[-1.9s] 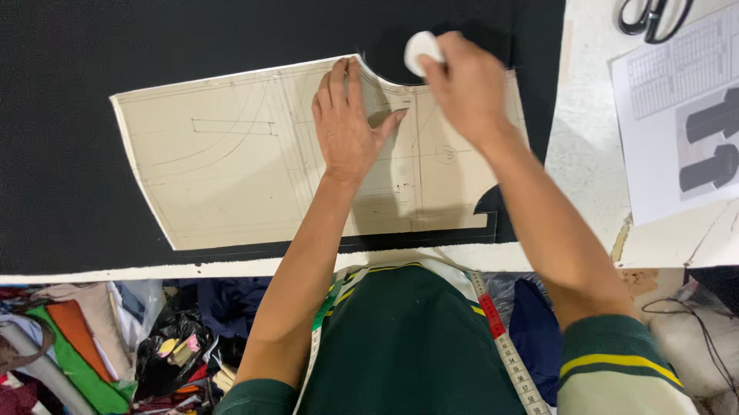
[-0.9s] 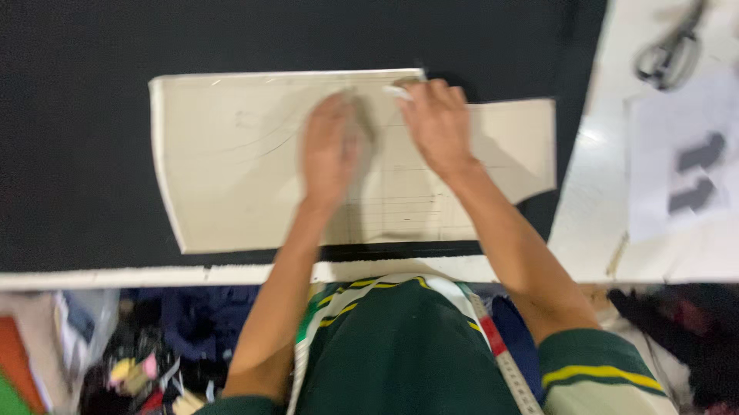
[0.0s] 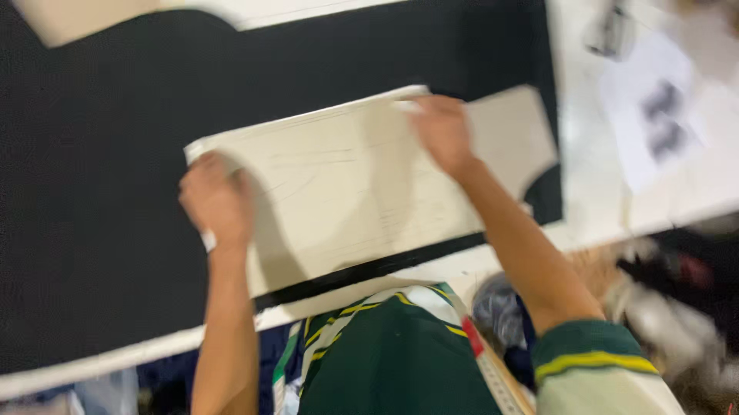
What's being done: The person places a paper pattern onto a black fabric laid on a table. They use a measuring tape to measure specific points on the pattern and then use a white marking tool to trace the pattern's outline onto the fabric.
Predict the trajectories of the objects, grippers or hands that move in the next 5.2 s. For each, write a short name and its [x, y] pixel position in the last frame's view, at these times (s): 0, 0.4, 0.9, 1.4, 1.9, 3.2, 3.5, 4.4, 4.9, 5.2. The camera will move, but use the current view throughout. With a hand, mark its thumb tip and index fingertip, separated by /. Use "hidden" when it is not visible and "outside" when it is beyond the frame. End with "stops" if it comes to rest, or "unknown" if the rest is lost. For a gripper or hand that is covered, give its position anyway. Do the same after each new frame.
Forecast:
white tailor's chalk: [406, 106] [213, 134] [170, 150] [233, 139] [390, 108] [152, 157] [112, 156] [197, 321] [187, 293] [191, 306]
left hand: [240, 179]/[215, 159] [242, 182]/[210, 162] [234, 181]/[192, 157] [244, 180]/[196, 157] [252, 180]/[197, 157] [243, 180]/[190, 160] [253, 204]/[205, 183] [237, 278]/[218, 263] [252, 265]/[231, 252] [264, 262]/[247, 248]
right hand: [412, 115]/[415, 103] [224, 136]/[221, 124] [179, 152]/[172, 144] [249, 139]/[238, 131] [399, 104]/[398, 103] [162, 155]/[157, 147] [120, 168]/[115, 157] [191, 305]/[191, 313] [188, 283]/[182, 285] [191, 290]/[185, 294]

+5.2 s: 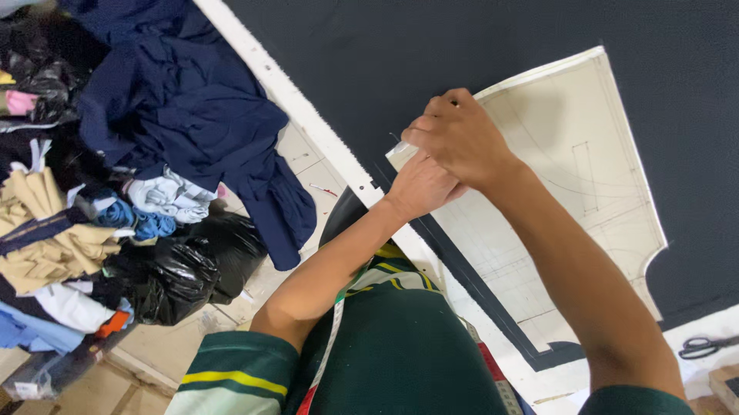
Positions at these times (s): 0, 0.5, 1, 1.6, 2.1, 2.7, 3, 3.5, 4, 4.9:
beige paper pattern: [545, 207] [545, 207] [545, 207] [545, 207] [516, 179] [483, 135] stops
white tailor's chalk: [401, 145] [540, 73] outside [620, 332] [517, 349] hidden hidden hidden hidden [486, 344]
multicolored measuring tape: [335, 329] [335, 329] [335, 329] [335, 329] [335, 329] [335, 329] [387, 356] [444, 356] [425, 348] [427, 326]
left hand: [471, 187]/[474, 161] [471, 189]/[483, 145] [469, 185]/[477, 142] [462, 226]/[490, 194] [469, 238]/[498, 205] [479, 279]/[504, 255] [460, 339]/[453, 325] [517, 352]/[497, 355] [497, 340]/[485, 340] [523, 333]/[522, 325]
right hand: [429, 140]/[414, 131] [572, 58]/[553, 60] outside [616, 333]/[623, 329] [520, 353]/[524, 347] [460, 349]/[440, 342] [422, 347]/[413, 341] [453, 382]/[444, 377] [482, 362]/[496, 354] [507, 341]/[504, 329]

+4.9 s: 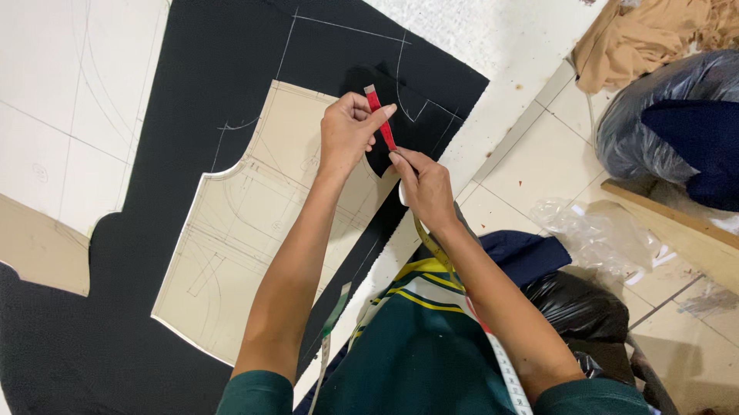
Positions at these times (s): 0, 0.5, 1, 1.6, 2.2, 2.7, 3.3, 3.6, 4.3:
white tailor's chalk: [403, 194] [415, 201] [428, 209] hidden hidden hidden [442, 159] stops
multicolored measuring tape: [430, 240] [459, 216] [414, 204] [447, 251] [456, 245] [471, 230] [473, 223] stops
left hand: [391, 106]/[378, 115] [391, 97]/[382, 80] [394, 95]/[395, 87] [401, 58]/[395, 69] [404, 51]/[396, 61] [401, 50]/[393, 57] [405, 50]/[390, 71] stops
right hand: [393, 157]/[392, 148] [402, 145]/[401, 127] [395, 142]/[399, 133] [407, 131]/[412, 127] [417, 130]/[423, 128] [433, 124]/[436, 125] stops

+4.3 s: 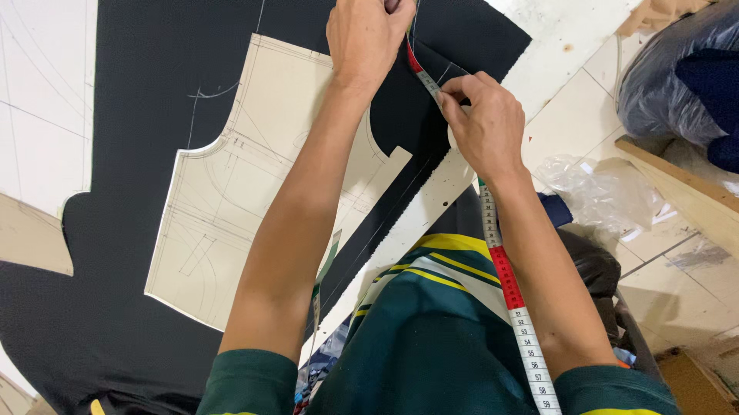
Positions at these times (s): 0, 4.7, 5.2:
white tailor's chalk: [451, 136] [464, 113] [466, 109]
multicolored measuring tape: [488, 213] [494, 185] [495, 183]
right hand: [440, 95]/[447, 95] [447, 81]/[448, 76] [450, 72]/[452, 65]

